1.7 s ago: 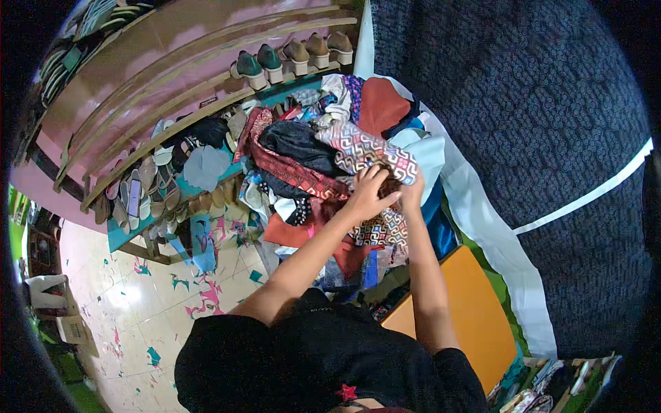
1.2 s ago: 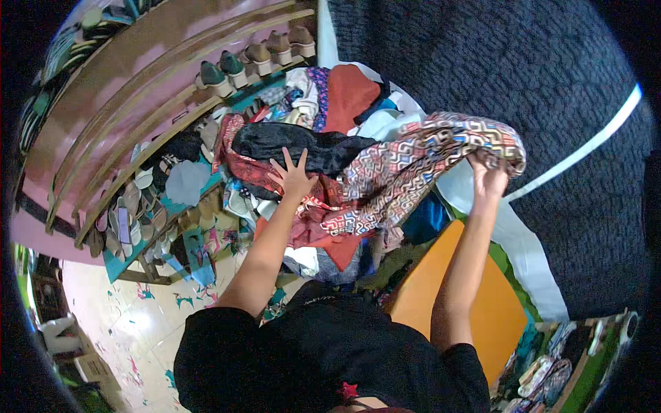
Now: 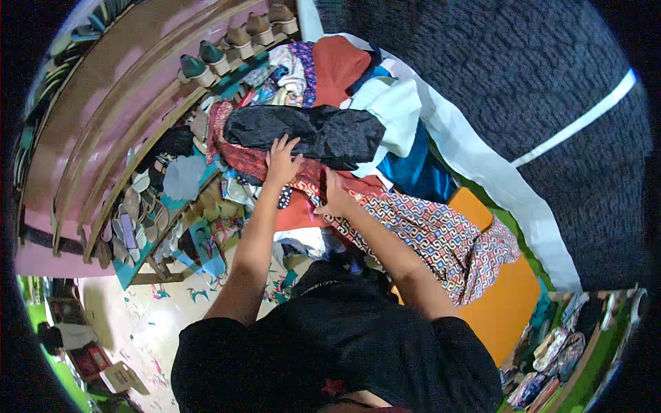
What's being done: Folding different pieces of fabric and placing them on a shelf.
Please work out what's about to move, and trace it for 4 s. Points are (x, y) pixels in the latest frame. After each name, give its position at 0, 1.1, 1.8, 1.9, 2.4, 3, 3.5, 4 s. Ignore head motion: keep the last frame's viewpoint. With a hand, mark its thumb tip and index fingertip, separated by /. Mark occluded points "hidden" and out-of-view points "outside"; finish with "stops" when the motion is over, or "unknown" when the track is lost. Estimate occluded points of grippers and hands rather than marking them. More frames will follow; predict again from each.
geometric batik fabric with maroon border: (418, 227) (458, 239) (457, 242) (460, 247) (462, 257) (473, 270) (474, 278) (468, 277)
left hand: (302, 156)/(298, 138) (292, 158)/(282, 139) (375, 212)/(376, 203) (398, 234)/(400, 224) (448, 277)/(452, 262) (475, 337)/(473, 338) (468, 272)/(459, 250) (454, 284)/(458, 274)
right hand: (317, 210)/(330, 168) (512, 258)/(524, 255) (443, 275)/(449, 275) (442, 280)/(446, 279) (459, 304)/(462, 303) (486, 282)/(494, 279) (442, 330)/(432, 328) (487, 290)/(476, 287)

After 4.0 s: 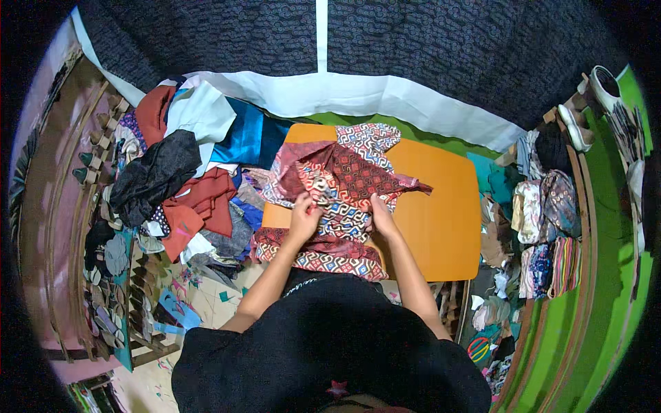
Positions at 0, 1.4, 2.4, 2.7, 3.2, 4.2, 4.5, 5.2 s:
geometric batik fabric with maroon border: (336, 196) (343, 221) (301, 251) (320, 245) (328, 251) (374, 241) (365, 234) (365, 235)
left hand: (320, 210)/(318, 199) (306, 250)/(308, 242) (163, 212)/(178, 195) (228, 235)/(233, 232) (266, 241)/(240, 232) (257, 189)/(267, 188) (237, 205)/(250, 194) (294, 198)/(301, 198)
right hand: (371, 196)/(366, 201) (368, 229)/(383, 226) (459, 260)/(455, 247) (424, 267)/(413, 255) (402, 278)/(393, 260) (495, 248)/(485, 225) (478, 223)/(471, 214) (438, 219)/(435, 210)

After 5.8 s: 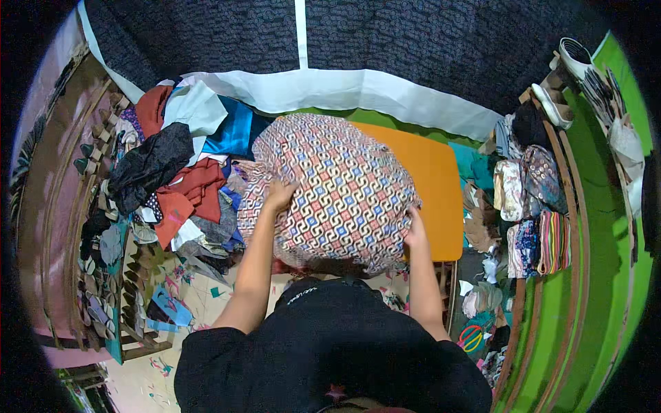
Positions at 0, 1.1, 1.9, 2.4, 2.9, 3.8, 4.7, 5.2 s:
geometric batik fabric with maroon border: (333, 194) (327, 192) (334, 188) (335, 171) (329, 183) (334, 187) (317, 177) (296, 221)
left hand: (297, 183)/(278, 175) (266, 237)/(268, 241) (255, 83)/(260, 78) (293, 139)/(288, 139) (251, 199)/(266, 209) (241, 191)/(245, 190) (166, 86)/(173, 76) (187, 211)/(193, 200)
right hand: (408, 203)/(398, 201) (409, 206)/(399, 203) (436, 163)/(422, 150) (413, 190)/(408, 182) (386, 209)/(387, 205) (390, 225)/(390, 221) (511, 193)/(501, 173) (414, 263)/(405, 251)

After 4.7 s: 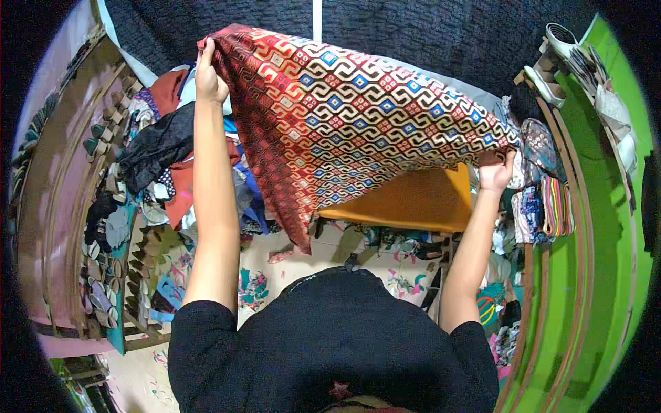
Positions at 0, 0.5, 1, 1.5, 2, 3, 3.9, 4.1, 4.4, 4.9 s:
geometric batik fabric with maroon border: (346, 124) (318, 180) (317, 198) (320, 192) (331, 175) (325, 169) (310, 177) (313, 181) (324, 199) (299, 242)
left hand: (210, 43)/(218, 35) (207, 174)/(213, 165) (210, 216)/(220, 213) (214, 213)/(219, 202) (238, 188)/(242, 190) (234, 188)/(236, 186) (203, 161)/(205, 156) (220, 194)/(227, 199) (246, 253)/(247, 261) (221, 219)/(228, 223)
right hand: (513, 151)/(502, 134) (429, 224)/(420, 213) (398, 252)/(396, 250) (398, 255)/(398, 256) (406, 208)/(420, 211) (421, 189)/(424, 191) (426, 186)/(425, 190) (406, 212)/(409, 214) (371, 288)/(383, 271) (393, 268)/(391, 264)

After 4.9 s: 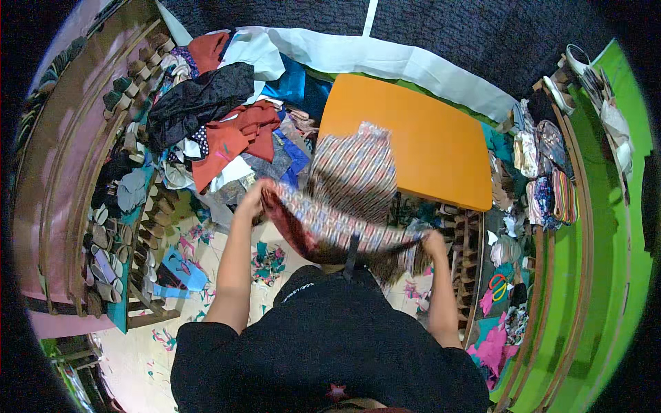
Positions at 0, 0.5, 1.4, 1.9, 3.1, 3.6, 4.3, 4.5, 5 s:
geometric batik fabric with maroon border: (346, 206) (357, 146) (362, 157) (368, 160) (350, 211) (339, 221) (364, 205) (359, 193) (343, 164)
left hand: (267, 178)/(274, 183) (253, 59)/(259, 61) (250, 64)/(250, 56) (250, 67)/(265, 63) (306, 222)/(311, 226) (352, 236)/(353, 219) (320, 236)/(326, 224) (302, 203)/(300, 197) (266, 101)/(268, 100)
right hand: (427, 239)/(425, 236) (501, 158)/(500, 144) (493, 170)/(493, 158) (505, 177)/(501, 166) (385, 228)/(387, 230) (348, 229)/(344, 218) (404, 180)/(401, 177) (423, 173)/(411, 163) (419, 143)/(426, 136)

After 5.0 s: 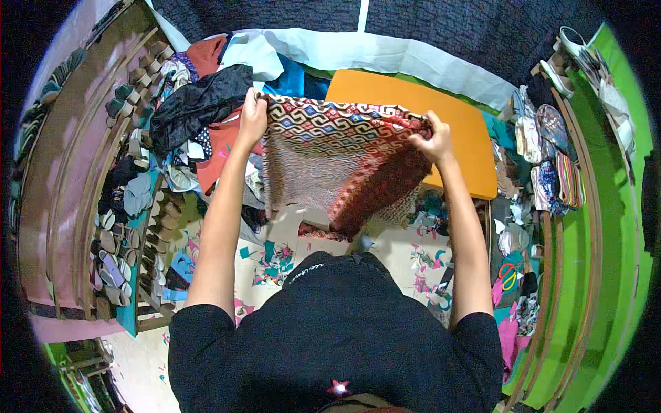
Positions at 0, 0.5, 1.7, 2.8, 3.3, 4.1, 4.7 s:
geometric batik fabric with maroon border: (341, 155) (346, 134) (418, 110) (405, 128) (391, 140) (397, 154) (399, 153)
left hand: (262, 99)/(264, 98) (280, 75)/(288, 60) (382, 53)/(383, 45) (375, 141)/(362, 126) (319, 205)/(303, 191) (408, 242)/(399, 228) (418, 227)/(419, 220)
right hand: (415, 130)/(422, 123) (455, 79)/(455, 69) (488, 83)/(489, 83) (468, 170)/(481, 169) (439, 206)/(441, 204) (458, 187)/(449, 183) (419, 245)/(415, 236)

